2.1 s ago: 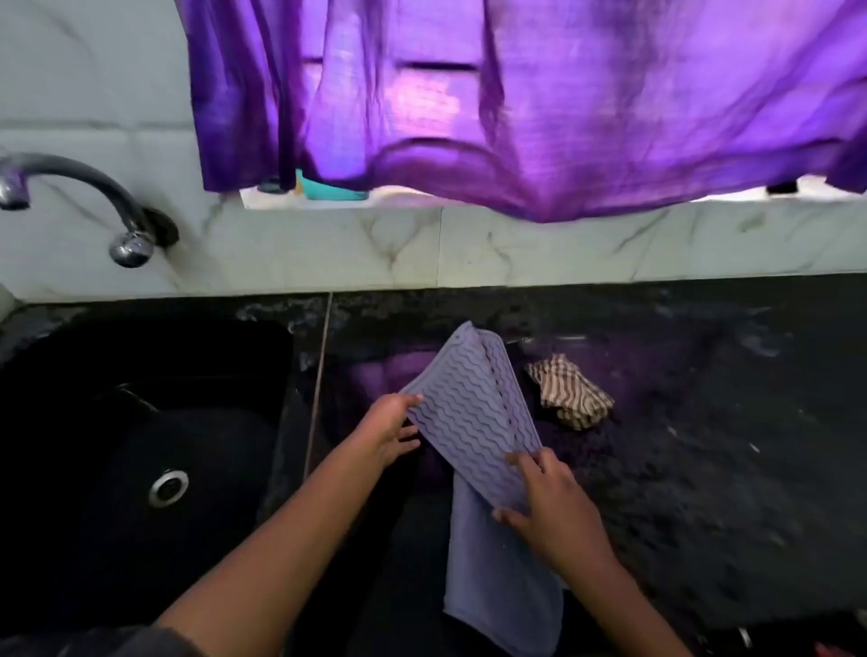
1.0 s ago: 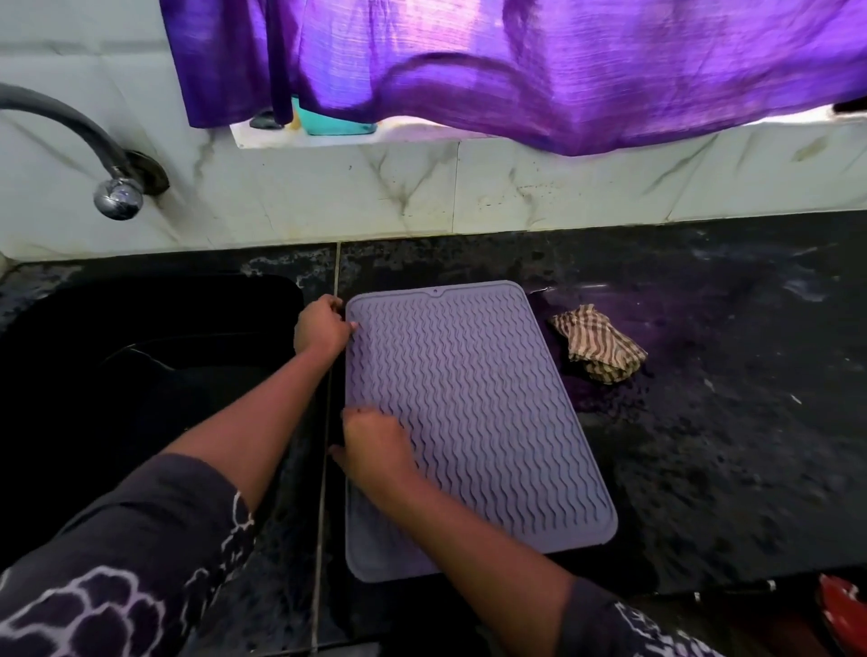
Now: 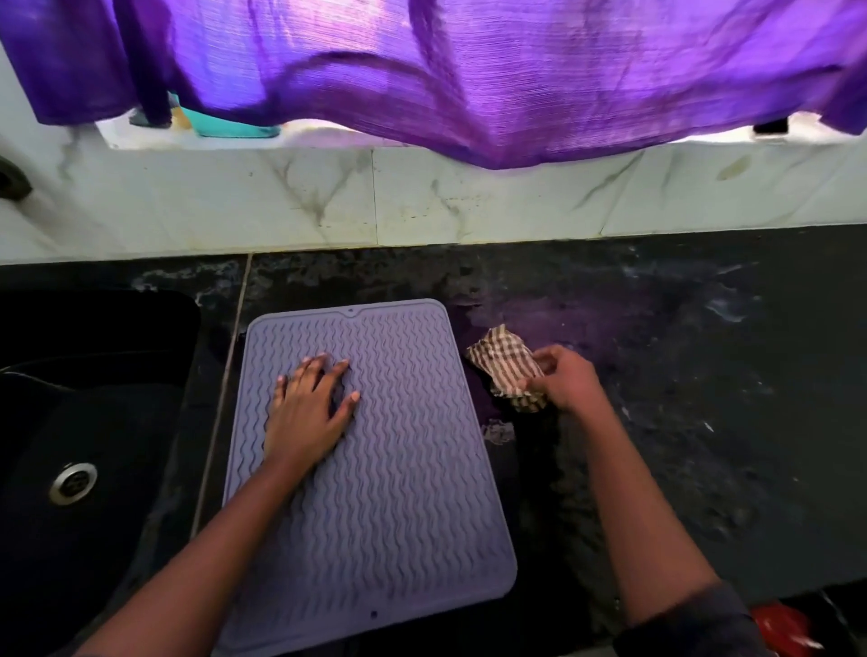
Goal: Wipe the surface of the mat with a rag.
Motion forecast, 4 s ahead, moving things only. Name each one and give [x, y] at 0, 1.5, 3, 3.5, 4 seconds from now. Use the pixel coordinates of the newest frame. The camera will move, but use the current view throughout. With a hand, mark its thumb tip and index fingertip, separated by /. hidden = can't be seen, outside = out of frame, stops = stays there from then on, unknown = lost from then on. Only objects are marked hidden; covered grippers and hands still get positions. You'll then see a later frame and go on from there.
brown checkered rag: [509, 366] [423, 349] [378, 314] [424, 316] [423, 302]
left hand: [353, 390]/[341, 359] [355, 388]/[340, 359] [356, 340]/[328, 308] stops
right hand: [517, 387]/[534, 364] [412, 369]/[433, 319] [369, 320]/[361, 299] [419, 326]/[418, 306] [417, 310]/[416, 288]

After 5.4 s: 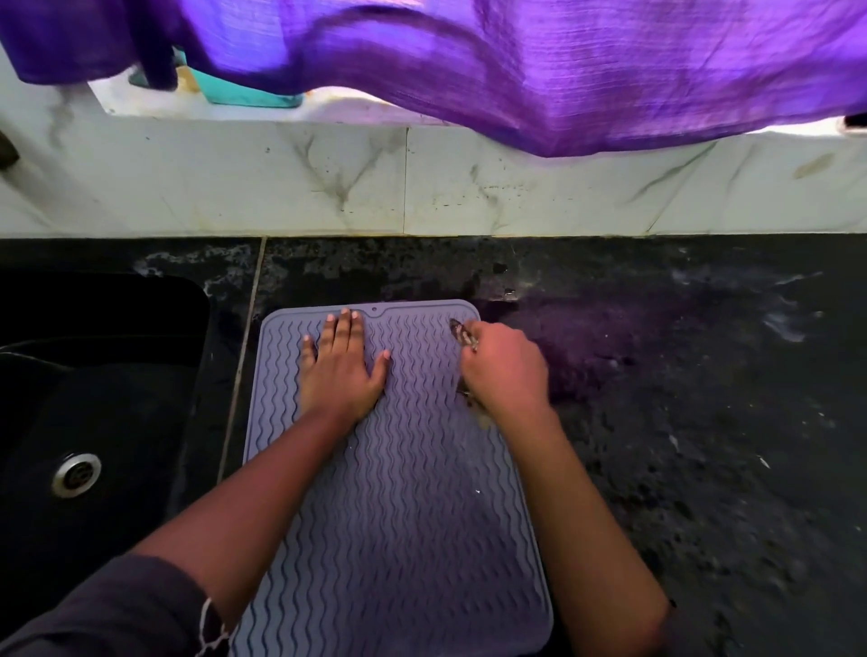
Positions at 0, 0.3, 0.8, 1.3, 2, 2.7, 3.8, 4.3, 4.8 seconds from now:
brown checkered rag: [469, 355] [458, 361] [455, 330] [451, 345] [458, 384] [455, 400] [459, 451] [482, 555] [475, 486]
left hand: [384, 348]/[350, 309] [383, 350]/[349, 310] [384, 349]/[350, 309] [384, 348]/[350, 309] [403, 390]/[384, 345] [400, 391]/[381, 348] [400, 393]/[381, 350] [401, 394]/[382, 352] [407, 500]/[381, 434]
right hand: [475, 338]/[471, 326] [442, 371]/[448, 334] [441, 343]/[445, 311] [444, 343]/[448, 312] [441, 397]/[448, 356] [445, 409]/[444, 376] [455, 457]/[452, 412] [489, 555]/[470, 512] [466, 522]/[465, 473]

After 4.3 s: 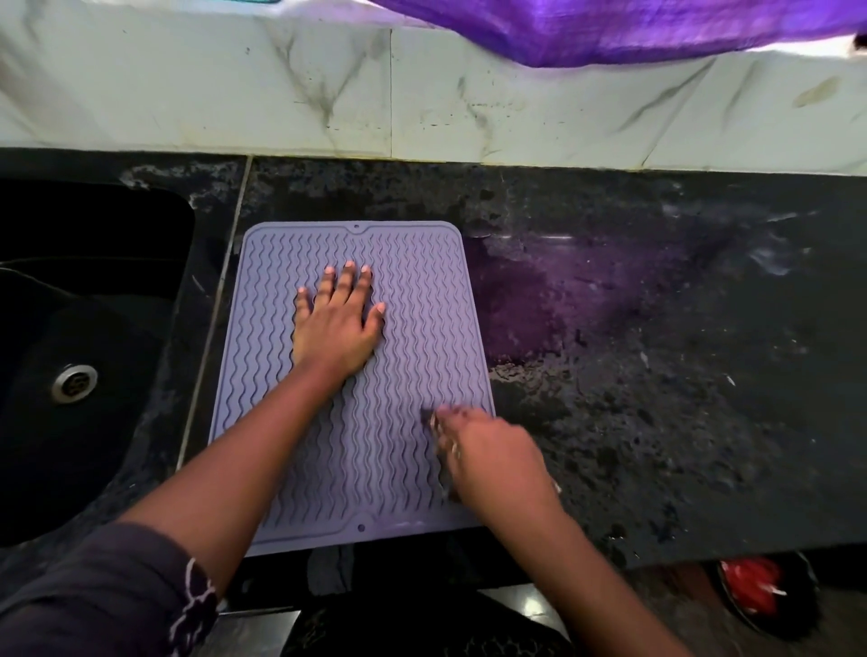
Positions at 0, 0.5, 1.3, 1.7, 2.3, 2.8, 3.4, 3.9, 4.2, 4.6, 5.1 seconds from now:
brown checkered rag: [446, 438] [446, 386] [460, 501] [445, 453] [458, 492] [482, 526] [475, 491] [451, 532] [428, 321] [384, 248] [392, 266]
left hand: [379, 302]/[362, 263] [378, 390]/[357, 334] [376, 387]/[355, 334] [377, 387]/[356, 335] [378, 386]/[356, 334] [377, 387]/[357, 336] [377, 387]/[356, 336] [377, 387]/[356, 335] [337, 293]/[331, 279] [326, 267]/[314, 232] [326, 267]/[313, 231]
right hand: [452, 436]/[437, 403] [436, 416]/[438, 376] [460, 493]/[436, 451] [440, 466]/[437, 420] [457, 509]/[448, 467] [472, 578]/[468, 513] [470, 522]/[469, 461] [458, 516]/[439, 481] [430, 306]/[430, 288] [358, 255]/[380, 227] [388, 262]/[385, 241]

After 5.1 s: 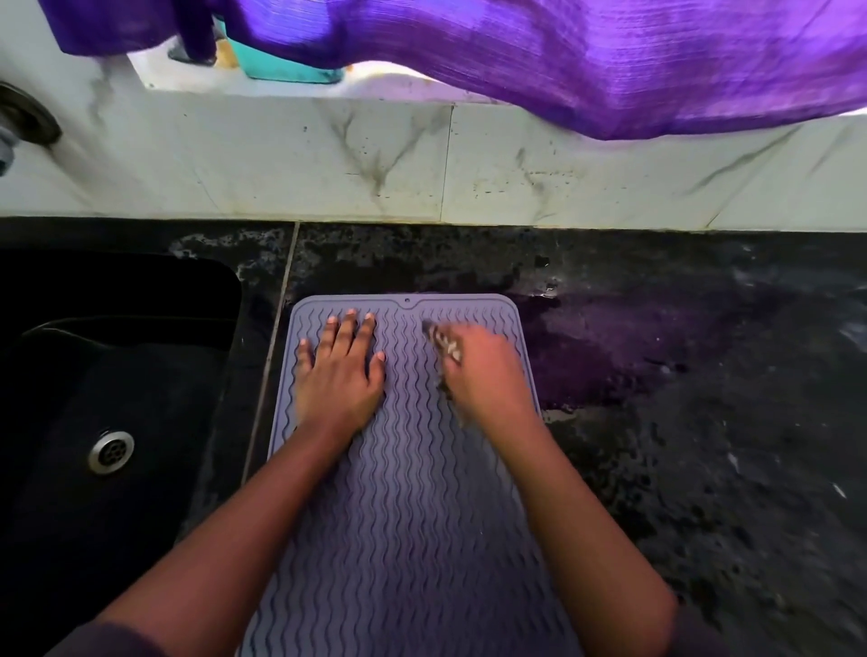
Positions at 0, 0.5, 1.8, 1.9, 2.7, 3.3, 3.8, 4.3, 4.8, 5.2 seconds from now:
brown checkered rag: [448, 352] [435, 351] [441, 354] [432, 342] [452, 348] [466, 376] [465, 416] [428, 387] [432, 426] [432, 415]
right hand: [445, 350]/[440, 325] [445, 344]/[437, 326] [441, 348]/[433, 322] [426, 337]/[429, 309] [419, 351]/[436, 316] [459, 348]/[475, 338] [449, 374]/[454, 363] [402, 387]/[435, 342] [436, 422]/[433, 384] [423, 433]/[438, 384]

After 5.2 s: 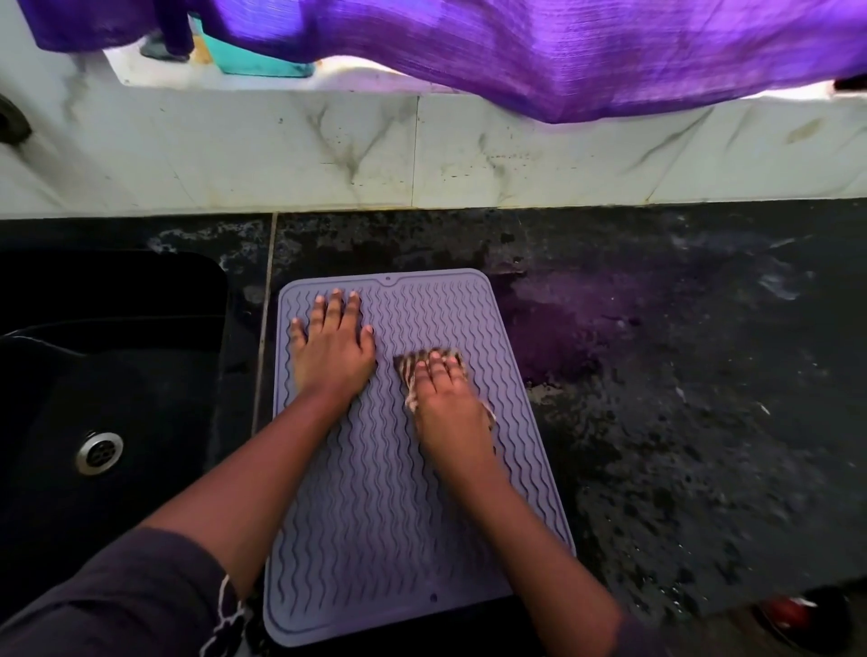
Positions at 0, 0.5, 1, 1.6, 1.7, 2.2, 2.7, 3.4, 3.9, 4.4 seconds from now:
brown checkered rag: [423, 375] [421, 380] [419, 440] [427, 435] [418, 440] [424, 472] [455, 503] [447, 517] [406, 612] [498, 643]
left hand: [365, 324]/[349, 289] [366, 325]/[349, 290] [367, 380]/[354, 338] [364, 435]/[347, 386] [365, 435]/[349, 386] [365, 435]/[347, 385] [365, 436]/[347, 386] [356, 468]/[341, 414] [354, 477]/[339, 419] [353, 475]/[338, 419]
right hand: [416, 391]/[426, 347] [413, 403]/[417, 356] [406, 463]/[416, 402] [427, 439]/[422, 393] [418, 446]/[413, 399] [419, 479]/[415, 425] [455, 505]/[446, 451] [437, 544]/[425, 486] outside/[380, 639] [505, 642]/[484, 581]

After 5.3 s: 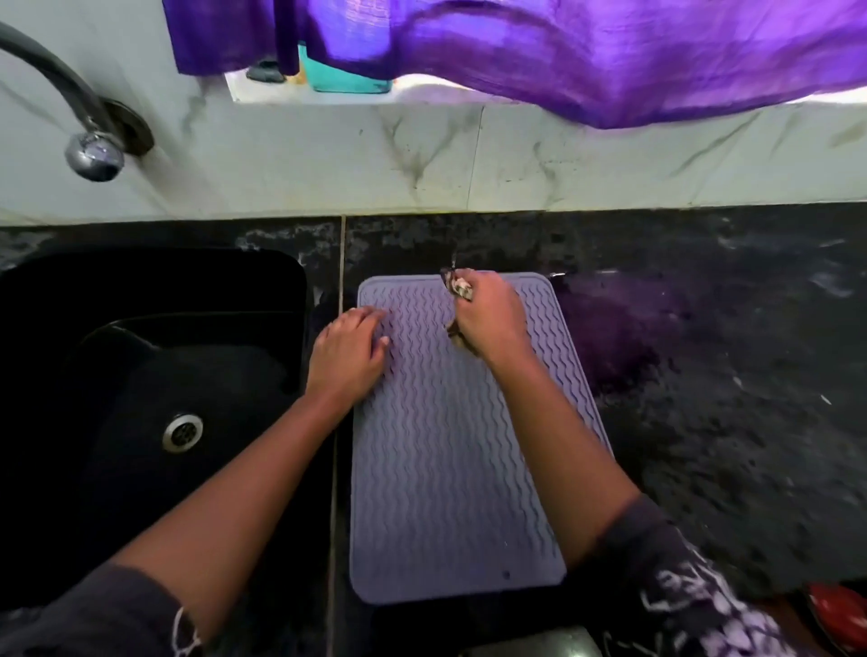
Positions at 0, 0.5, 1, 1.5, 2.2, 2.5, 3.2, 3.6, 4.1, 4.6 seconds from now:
brown checkered rag: [459, 297] [434, 310] [415, 296] [436, 332] [435, 355] [424, 329] [433, 380] [429, 347] [437, 382] [450, 434]
left hand: [383, 336]/[380, 308] [382, 312]/[375, 279] [382, 313]/[375, 280] [381, 312]/[375, 279] [382, 312]/[376, 278] [381, 313]/[376, 279] [382, 313]/[376, 280] [381, 312]/[375, 281] [380, 312]/[372, 280] [391, 371]/[382, 331]
right hand: [460, 286]/[455, 274] [439, 309]/[432, 287] [412, 297]/[416, 270] [434, 330]/[433, 308] [438, 352]/[425, 317] [425, 334]/[424, 300] [432, 386]/[429, 342] [431, 351]/[428, 317] [444, 403]/[429, 364] [454, 435]/[435, 388]

